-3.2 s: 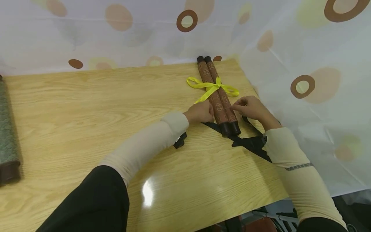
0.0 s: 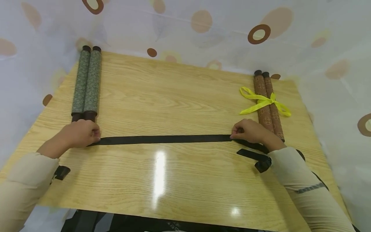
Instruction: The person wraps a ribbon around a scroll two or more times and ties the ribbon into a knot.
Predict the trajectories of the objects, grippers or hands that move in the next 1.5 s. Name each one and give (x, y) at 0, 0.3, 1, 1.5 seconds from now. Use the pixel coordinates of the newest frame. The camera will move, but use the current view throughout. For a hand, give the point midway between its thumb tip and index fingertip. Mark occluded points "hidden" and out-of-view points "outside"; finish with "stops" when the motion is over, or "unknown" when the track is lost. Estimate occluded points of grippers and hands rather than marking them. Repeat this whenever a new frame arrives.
black lettered ribbon: (220, 138) (219, 135) (214, 135) (212, 136)
left hand: (106, 138) (94, 137) (89, 83) (102, 85)
right hand: (234, 136) (238, 134) (242, 134) (243, 136)

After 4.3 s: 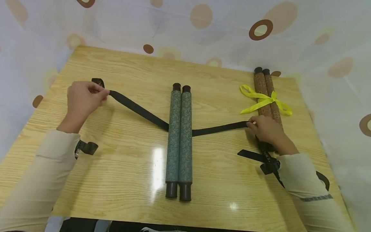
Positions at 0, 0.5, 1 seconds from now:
black lettered ribbon: (200, 132) (197, 129) (193, 128)
left hand: (116, 95) (108, 82) (96, 72)
right hand: (247, 126) (247, 112) (262, 96)

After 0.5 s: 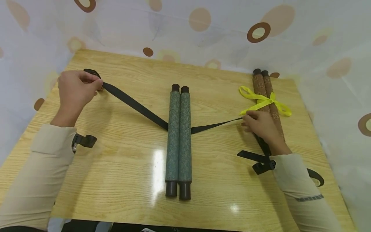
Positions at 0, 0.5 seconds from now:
left hand: (108, 82) (96, 71)
right hand: (246, 113) (261, 96)

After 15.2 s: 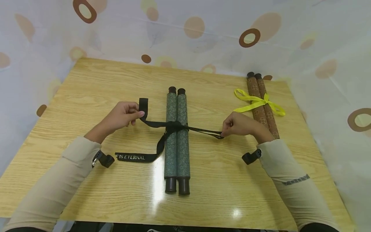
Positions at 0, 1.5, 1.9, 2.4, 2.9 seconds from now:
left hand: (148, 116) (139, 108) (139, 107) (140, 103) unknown
right hand: (226, 134) (234, 128) (233, 123) (226, 119) unknown

